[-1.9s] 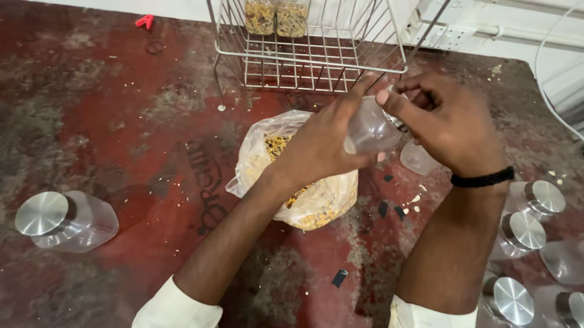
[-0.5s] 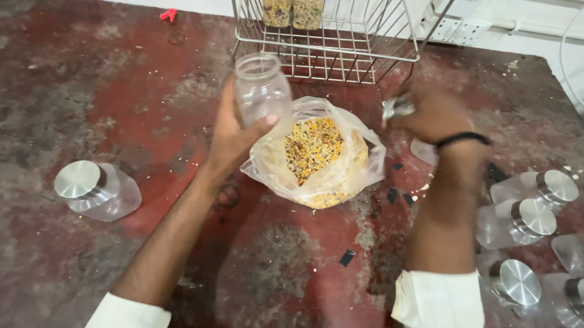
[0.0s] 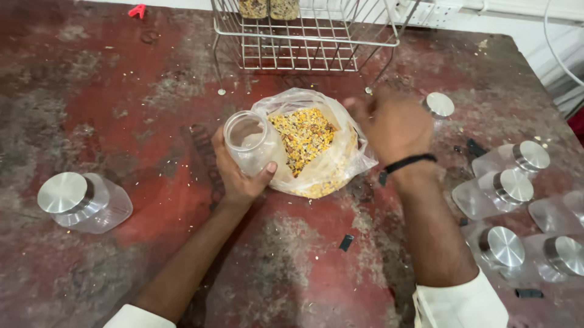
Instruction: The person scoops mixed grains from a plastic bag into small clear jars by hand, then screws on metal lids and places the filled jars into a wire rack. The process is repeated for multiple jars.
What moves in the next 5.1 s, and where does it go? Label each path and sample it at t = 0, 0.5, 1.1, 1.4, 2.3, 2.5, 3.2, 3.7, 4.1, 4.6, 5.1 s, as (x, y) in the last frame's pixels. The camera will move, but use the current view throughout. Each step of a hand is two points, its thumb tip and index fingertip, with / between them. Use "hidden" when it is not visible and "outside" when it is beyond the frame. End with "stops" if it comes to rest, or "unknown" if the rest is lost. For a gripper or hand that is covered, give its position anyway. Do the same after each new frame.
clear glass jar: (255, 146) (304, 150) (291, 139) (299, 147) (228, 137) (228, 137) (228, 137) (228, 137) (228, 137) (226, 139) (248, 89)
plastic bag of mixed grains: (310, 143) (319, 147) (328, 150) (325, 148) (316, 149) (323, 152) (313, 144) (315, 147) (311, 153) (308, 148) (308, 148)
left hand: (275, 161)/(233, 120) (309, 176)/(294, 114) (298, 176)/(288, 109) (300, 178)/(294, 116) (232, 155)/(192, 109) (281, 158)/(287, 125) (366, 93)/(365, 89) (295, 204)/(310, 183) (258, 198)/(281, 173) (240, 158)/(201, 108) (271, 125)/(223, 66)
right hand: (355, 114)/(376, 115) (391, 133)/(384, 131) (382, 135)/(395, 120) (375, 145)/(376, 126) (375, 125)/(363, 122) (379, 121)/(365, 118) (368, 141)/(371, 129) (377, 144)/(372, 138) (369, 138)/(376, 121) (269, 147)/(259, 138) (265, 186)/(261, 139)

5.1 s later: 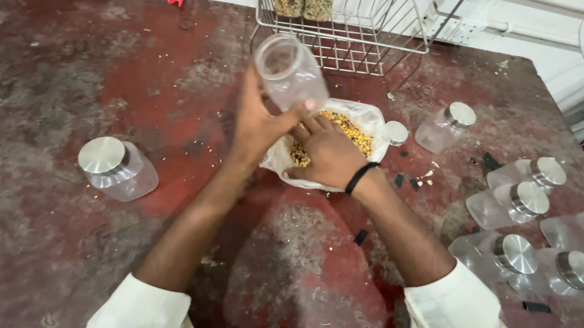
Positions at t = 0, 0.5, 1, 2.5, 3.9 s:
clear glass jar: (291, 75) (274, 82) (284, 83) (315, 117) (314, 118)
left hand: (309, 109)/(270, 52) (284, 111)/(264, 53) (293, 113)/(276, 51) (318, 147)/(305, 91) (320, 147)/(304, 94)
right hand: (291, 170)/(292, 126) (295, 131)/(295, 116) (300, 128)/(303, 117) (368, 18)/(378, 48) (339, 31)/(341, 53)

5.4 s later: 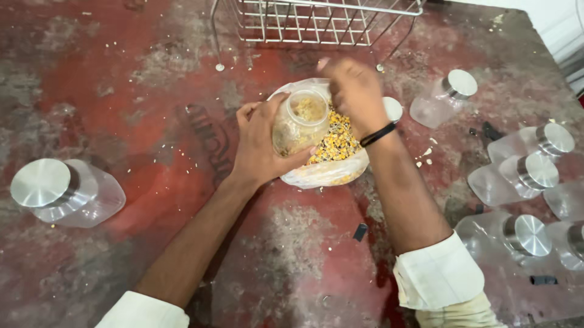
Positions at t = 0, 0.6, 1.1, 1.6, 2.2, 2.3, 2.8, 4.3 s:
clear glass jar: (300, 123) (271, 106) (273, 108) (272, 109) (290, 122) stops
left hand: (311, 154)/(286, 97) (297, 132)/(253, 88) (296, 130)/(255, 89) (296, 134)/(254, 89) (306, 149)/(273, 95) (306, 150)/(277, 95) stops
right hand: (327, 65)/(339, 86) (305, 127)/(296, 105) (308, 128)/(300, 116) (323, 65)/(334, 91) (347, 18)/(369, 53) (355, 1)/(376, 43) (330, 3)/(347, 41) (320, 10)/(322, 47)

